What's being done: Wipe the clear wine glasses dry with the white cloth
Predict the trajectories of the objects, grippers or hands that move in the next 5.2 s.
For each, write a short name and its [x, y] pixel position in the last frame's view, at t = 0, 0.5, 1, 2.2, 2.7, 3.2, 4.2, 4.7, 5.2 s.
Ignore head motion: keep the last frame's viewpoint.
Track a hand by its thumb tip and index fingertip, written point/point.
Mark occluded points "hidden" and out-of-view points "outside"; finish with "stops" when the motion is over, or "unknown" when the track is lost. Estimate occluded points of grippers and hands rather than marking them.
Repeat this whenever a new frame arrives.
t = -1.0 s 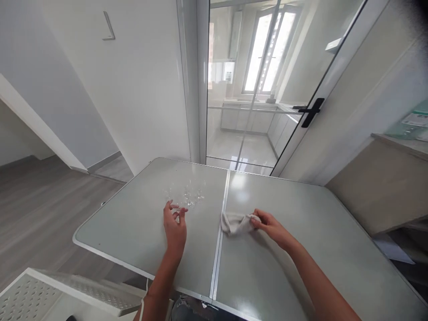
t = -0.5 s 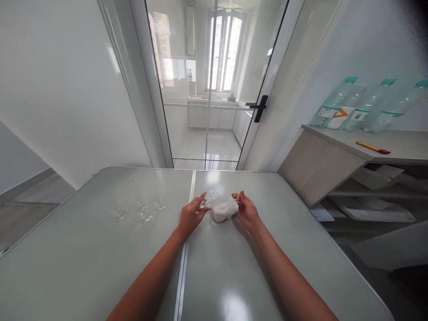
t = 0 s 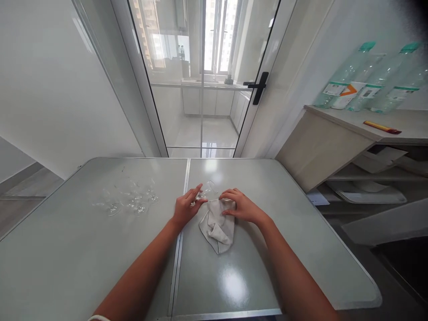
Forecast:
white cloth: [218, 226] [242, 183] [218, 197] [218, 194] [219, 195] [218, 196] [219, 199] [220, 199] [229, 189]
clear wine glass: [206, 193] [208, 194] [213, 199] [214, 198] [213, 200] [214, 200] [214, 202] [214, 201] [215, 196]
left hand: [205, 199]/[202, 185] [207, 201]/[207, 187] [211, 206]/[214, 194] [210, 206]/[213, 192] [211, 207]/[212, 194] [210, 206]/[212, 194] [210, 207]/[209, 200] [210, 206]/[207, 200] [209, 202]/[205, 197]
right hand: [224, 211]/[219, 201] [255, 178]/[252, 183] [231, 192]/[221, 182] [223, 194]/[222, 195] [221, 198]/[221, 199] [221, 195]/[218, 185] [217, 209]/[216, 187] [225, 194]/[219, 184] [236, 189]/[233, 177]

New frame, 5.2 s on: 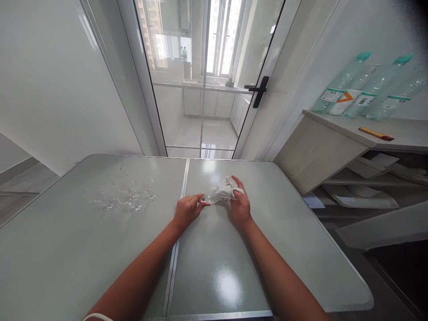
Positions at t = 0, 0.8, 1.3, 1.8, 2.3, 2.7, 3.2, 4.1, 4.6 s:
white cloth: [228, 189] [222, 196] [217, 201] [216, 200] [219, 207] [216, 205] [219, 205] [218, 208] [217, 205]
clear wine glass: [213, 196] [210, 200] [216, 203] [213, 204] [216, 213] [212, 200] [219, 212] [216, 204] [209, 198]
left hand: [207, 202]/[203, 197] [207, 203]/[209, 204] [212, 205]/[208, 218] [211, 210]/[209, 213] [214, 217]/[206, 221] [208, 201]/[203, 211] [214, 217]/[206, 221] [211, 209]/[209, 212] [207, 204]/[210, 209]

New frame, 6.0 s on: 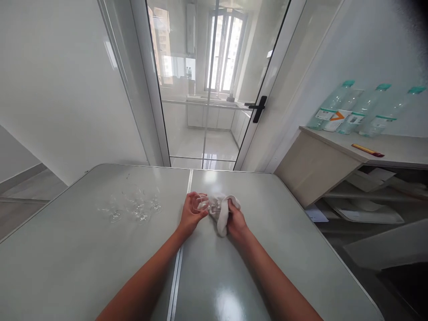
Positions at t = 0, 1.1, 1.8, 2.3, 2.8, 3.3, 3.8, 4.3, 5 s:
white cloth: [223, 214] [222, 208] [216, 223] [212, 223] [210, 230] [208, 230] [220, 219] [216, 225] [220, 223]
left hand: [208, 210]/[198, 197] [212, 215]/[206, 197] [205, 210]/[205, 195] [207, 208]/[200, 193] [212, 214]/[207, 195] [212, 211]/[206, 191] [208, 207]/[199, 192] stops
right hand: [227, 199]/[223, 200] [219, 207]/[217, 199] [214, 216]/[213, 218] [213, 226]/[206, 219] [216, 231]/[206, 219] [213, 230]/[205, 217] [222, 214]/[216, 202] [215, 209]/[215, 210] [227, 203]/[224, 207]

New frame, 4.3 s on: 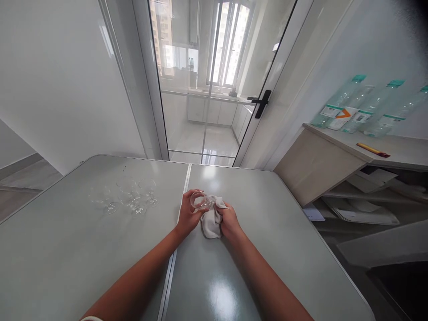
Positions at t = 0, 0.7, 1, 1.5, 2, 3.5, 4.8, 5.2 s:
white cloth: [212, 220] [217, 218] [207, 226] [206, 224] [236, 215] [213, 226] [210, 209] [215, 210]
clear wine glass: [201, 202] [201, 202] [198, 197] [205, 198] [244, 194] stops
clear wine glass: [152, 193] [152, 193] [152, 193] [152, 193] [152, 193] [177, 191] [205, 211] [207, 214]
left hand: [209, 209]/[197, 193] [207, 205]/[196, 190] [205, 202]/[194, 188] [209, 205]/[203, 188] [200, 198]/[194, 188] [175, 186]/[177, 187] [207, 219]/[207, 205] [211, 219]/[210, 207]
right hand: [212, 205]/[212, 205] [224, 199]/[221, 203] [213, 229]/[200, 212] [211, 225]/[202, 211] [236, 214]/[239, 200] [219, 200]/[211, 204] [215, 209]/[209, 197] [218, 215]/[211, 204]

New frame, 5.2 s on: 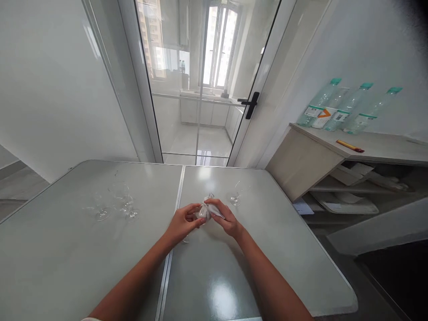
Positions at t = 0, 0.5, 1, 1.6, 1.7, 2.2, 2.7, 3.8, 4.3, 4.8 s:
white cloth: [208, 210] [210, 209] [206, 209] [207, 208] [208, 208] [206, 208] [209, 207] [208, 211] [208, 208] [217, 197]
clear wine glass: [201, 214] [205, 213] [201, 212] [201, 210] [202, 212] [201, 210] [203, 210] [202, 214] [202, 211] [196, 204]
left hand: [205, 219]/[204, 207] [207, 220]/[206, 212] [201, 219]/[200, 208] [199, 218]/[200, 205] [202, 220]/[202, 206] [200, 218]/[200, 206] [202, 217]/[202, 211] [202, 219]/[203, 215] [200, 218]/[201, 204] [195, 209]/[191, 205]
right hand: [211, 214]/[204, 204] [219, 202]/[211, 196] [213, 199]/[206, 194] [214, 199]/[206, 195] [217, 198]/[208, 195] [213, 200]/[207, 197] [217, 203]/[206, 199] [215, 201]/[206, 198] [214, 199]/[209, 196] [225, 196]/[222, 197]

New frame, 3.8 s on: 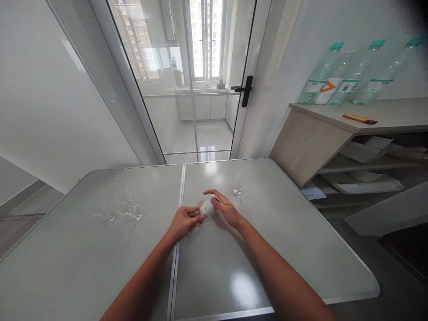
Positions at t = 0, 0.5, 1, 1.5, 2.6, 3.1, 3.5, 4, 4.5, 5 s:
white cloth: [207, 208] [208, 205] [215, 192] [207, 194] [204, 195] [208, 197] [204, 203] [199, 211] [199, 228] [197, 229]
clear wine glass: [204, 210] [204, 208] [196, 202] [200, 201] [199, 199] [209, 212] [199, 203] [196, 212] [193, 208] [190, 205]
left hand: [204, 216]/[205, 212] [203, 215]/[202, 201] [195, 207]/[191, 203] [198, 205]/[190, 208] [197, 204]/[196, 209] [206, 220]/[205, 218] [199, 207]/[199, 200] [200, 209]/[194, 217] [193, 206]/[196, 197] [190, 207]/[191, 196]
right hand: [214, 197]/[205, 195] [214, 194]/[209, 193] [223, 190]/[220, 193] [205, 207]/[203, 213] [201, 208]/[200, 218] [212, 199]/[214, 206] unknown

